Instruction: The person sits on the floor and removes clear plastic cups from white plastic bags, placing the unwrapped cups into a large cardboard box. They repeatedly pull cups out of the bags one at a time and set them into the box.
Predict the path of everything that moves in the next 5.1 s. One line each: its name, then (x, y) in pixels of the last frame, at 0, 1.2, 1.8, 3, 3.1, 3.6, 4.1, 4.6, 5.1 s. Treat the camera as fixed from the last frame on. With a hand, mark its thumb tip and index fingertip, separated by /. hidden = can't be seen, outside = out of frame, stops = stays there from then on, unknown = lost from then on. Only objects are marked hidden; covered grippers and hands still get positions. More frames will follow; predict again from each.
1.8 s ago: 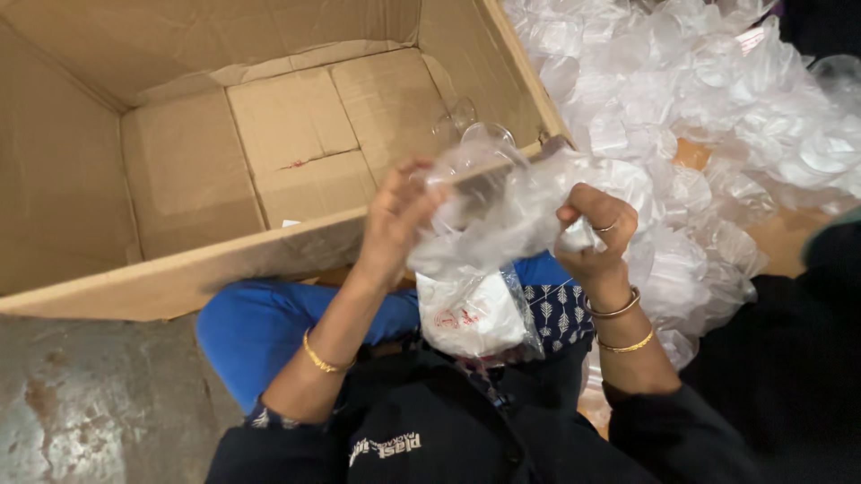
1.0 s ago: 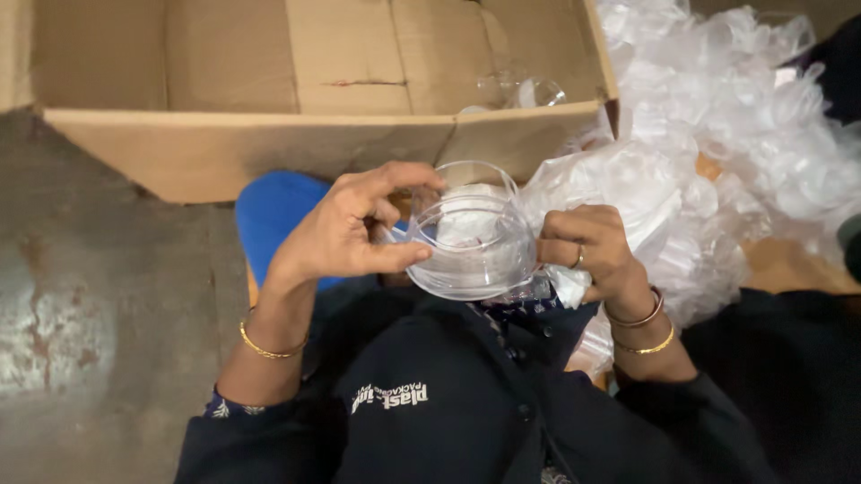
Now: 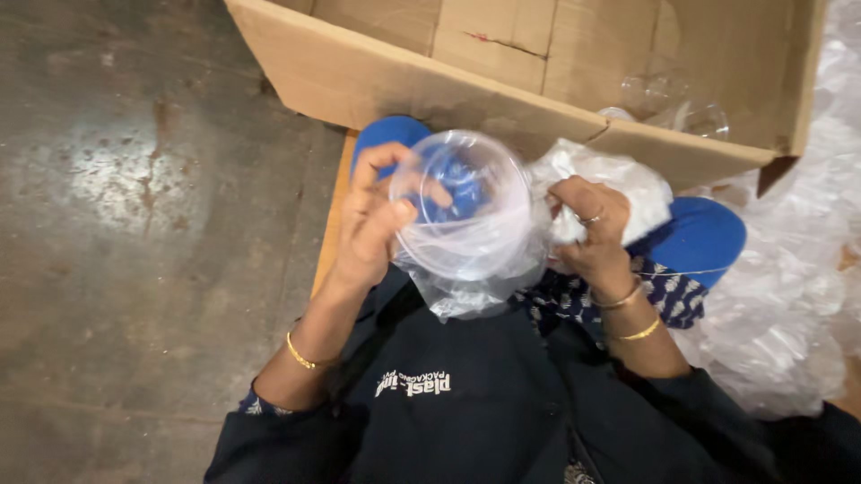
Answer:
bunch of thin white plastic bags: (605, 195) (531, 194) (516, 180) (535, 173) (536, 168) (536, 154) (694, 156) (744, 190) (701, 140)
clear plastic cup: (460, 208) (454, 108) (454, 108) (449, 123) (441, 132) (492, 244) (701, 88) hidden hidden
clear plastic cup: (652, 89) (652, 89) (652, 89) (652, 89) (652, 89) (652, 89) (652, 89) (652, 89) (737, 15)
left hand: (426, 213)/(418, 158) (464, 201)/(461, 199) (416, 158)/(432, 134) (429, 134)/(412, 111) (406, 127)/(407, 116) (456, 213)/(481, 218) (752, 7)/outside outside (688, 31)/(731, 37)
right hand: (537, 242)/(555, 203) (521, 170)/(530, 174) (508, 155)/(521, 156) (475, 149)/(482, 129) (473, 153)/(478, 132) (463, 182)/(467, 156) (690, 149)/(715, 118) (732, 186)/(738, 168) (686, 142)/(684, 110)

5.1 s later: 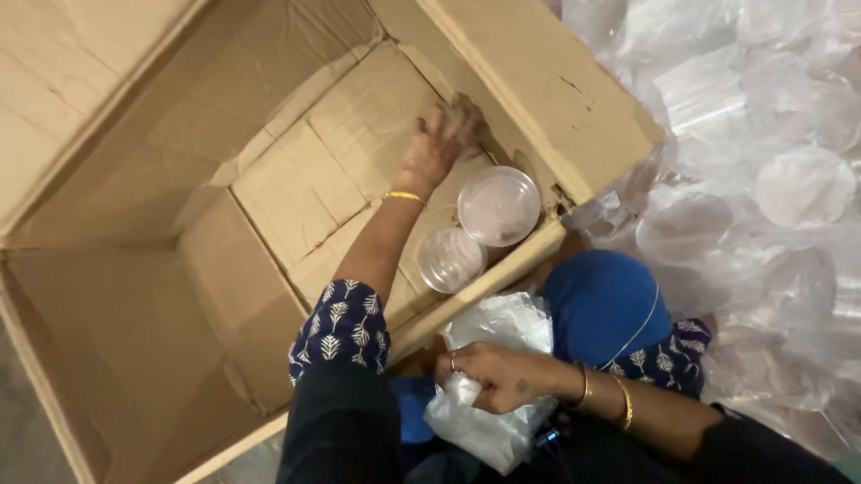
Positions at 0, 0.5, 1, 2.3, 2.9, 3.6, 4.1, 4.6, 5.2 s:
bunch of thin white plastic bags: (494, 376) (491, 389) (483, 390) (526, 466) outside outside outside outside outside
clear plastic cup: (461, 125) (497, 207) (473, 228) stops
clear plastic cup: (451, 258) (451, 258) (457, 261) (473, 205) (463, 259) stops
left hand: (451, 150)/(485, 120) (488, 192)/(483, 160) (449, 263)/(449, 232) (400, 216)/(418, 160) outside outside outside outside outside/(370, 479)
right hand: (480, 398)/(446, 388) (479, 410)/(444, 400) (480, 401)/(442, 390) (506, 449)/(498, 442) outside/(537, 477) outside outside/(567, 472) outside (519, 481)/(535, 472)

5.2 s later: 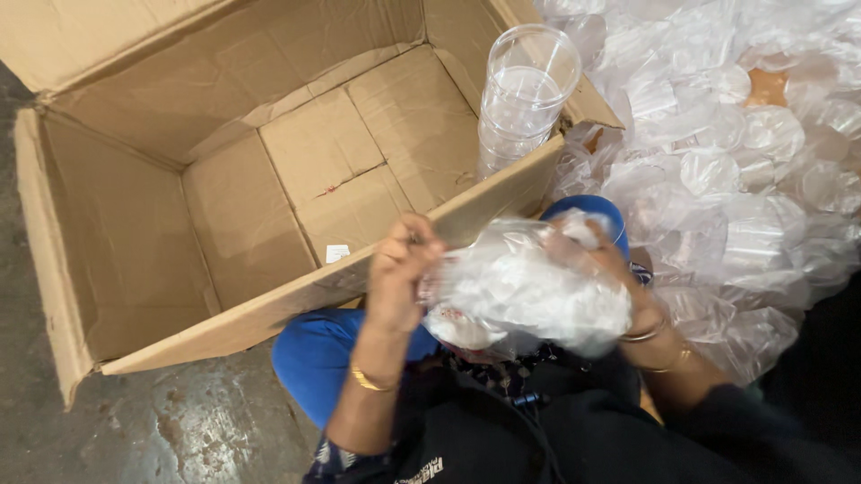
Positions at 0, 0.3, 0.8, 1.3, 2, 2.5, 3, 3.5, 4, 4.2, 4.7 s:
bunch of thin white plastic bags: (545, 285) (599, 285) (593, 176) (614, 165) (683, 171) (591, 236) (583, 234) (573, 248) (569, 247) (568, 248) (564, 261)
clear plastic cup: (531, 70) (531, 70) (534, 92) (556, 341) hidden hidden hidden hidden hidden hidden hidden
left hand: (439, 250)/(433, 240) (462, 251)/(457, 226) (498, 82)/(485, 66) (549, 301)/(574, 275) (559, 237)/(558, 199) (547, 234)/(534, 224) (549, 242)/(537, 236) (537, 229)/(525, 232) (524, 224)/(517, 227) (553, 256)/(542, 231) (508, 245)/(510, 247)
right hand: (531, 266)/(543, 259) (595, 243)/(608, 240) (579, 104)/(572, 88) (561, 205)/(565, 191) (689, 193)/(776, 136) (586, 224)/(585, 215) (578, 219)/(584, 210) (574, 225)/(595, 211) (558, 231)/(587, 218) (560, 230)/(583, 217) (573, 220)/(560, 236)

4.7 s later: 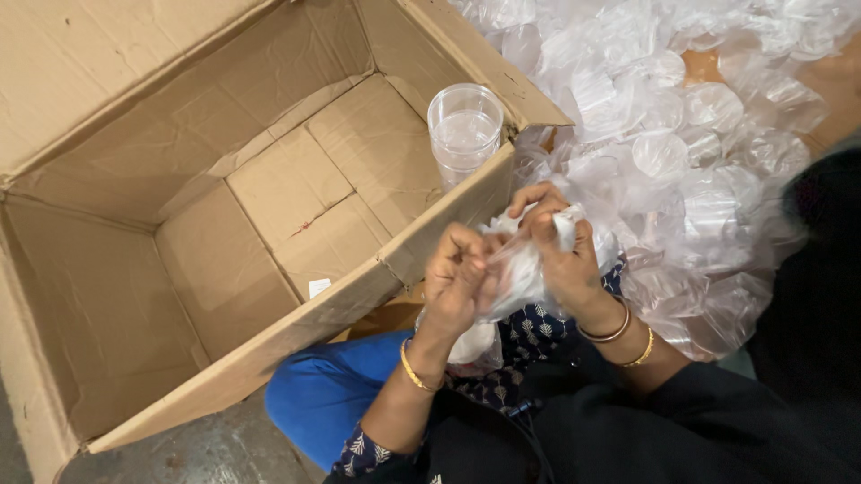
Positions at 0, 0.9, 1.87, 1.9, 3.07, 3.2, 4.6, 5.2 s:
bunch of thin white plastic bags: (535, 262) (585, 163) (805, 128) (802, 128) (639, 200) (634, 198) (575, 221) (561, 105)
clear plastic cup: (465, 122) (470, 125) (637, 156) (674, 124) hidden hidden hidden hidden
left hand: (478, 256)/(482, 257) (438, 117)/(420, 101) (478, 204)/(474, 166) (464, 182)/(457, 150) (461, 147)/(454, 138) (460, 147)/(454, 139) (426, 152)/(415, 140) (443, 207)/(434, 140)
right hand: (538, 222)/(530, 239) (508, 125)/(513, 118) (719, 105)/(719, 96) (755, 78)/(760, 75) (590, 181)/(594, 172) (597, 194)/(612, 162) (545, 206)/(552, 200) (489, 147)/(468, 130)

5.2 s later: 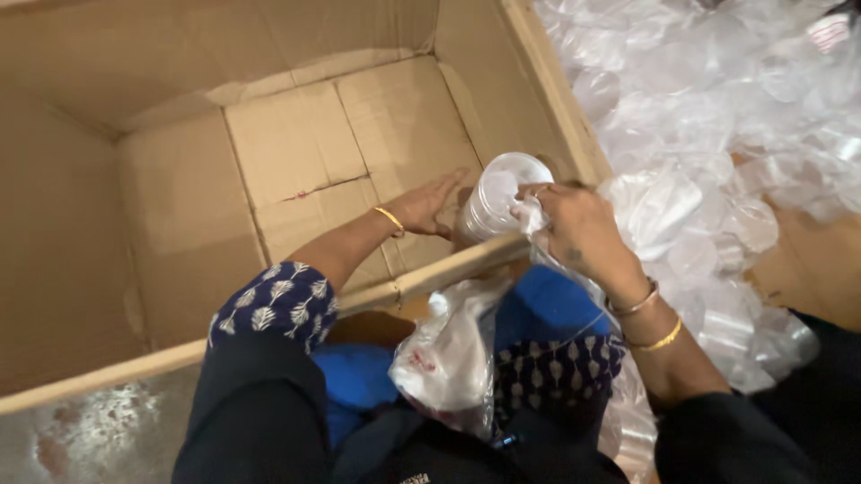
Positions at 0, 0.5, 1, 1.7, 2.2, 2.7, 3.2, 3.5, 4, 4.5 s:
bunch of thin white plastic bags: (632, 215) (639, 210) (614, 183) (271, 478) (440, 407) (508, 306) (522, 305) (526, 328) (512, 400) (492, 411)
clear plastic cup: (515, 186) (539, 178) (492, 161) outside (332, 340) (385, 250) (410, 262) (418, 283) (414, 331) (414, 331)
stack of clear plastic cups: (491, 208) (510, 194) (465, 173) outside (329, 370) (380, 289) (409, 286) (414, 302) (412, 343) (412, 343)
left hand: (450, 240)/(464, 167) (484, 248)/(496, 179) (450, 228)/(453, 163) (228, 418)/(129, 381) (393, 355)/(313, 324) (412, 301)/(360, 257) (425, 310)/(400, 255) (408, 318)/(392, 269) (352, 336)/(344, 318) (486, 440)/(489, 408)
right hand: (537, 223)/(521, 196) (542, 222)/(536, 198) (499, 219)/(507, 201) outside (373, 442)/(369, 428) (409, 308)/(412, 296) (418, 317)/(415, 282) (432, 338)/(432, 323) (498, 371)/(502, 348) outside

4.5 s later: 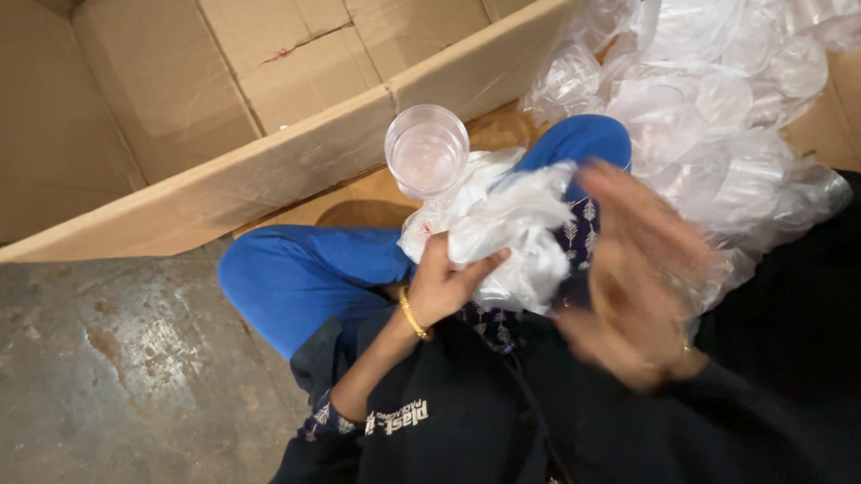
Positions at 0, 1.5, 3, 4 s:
bunch of thin white plastic bags: (511, 235) (521, 222) (555, 186) (566, 153)
clear plastic cup: (426, 147) (426, 147) (426, 147) (502, 294)
left hand: (506, 261)/(508, 234) (493, 233)/(485, 231) (409, 189)/(398, 177) (463, 290)/(485, 248)
right hand: (551, 273)/(595, 217) (509, 211)/(515, 210) (514, 163)/(520, 168) (494, 212)/(492, 202)

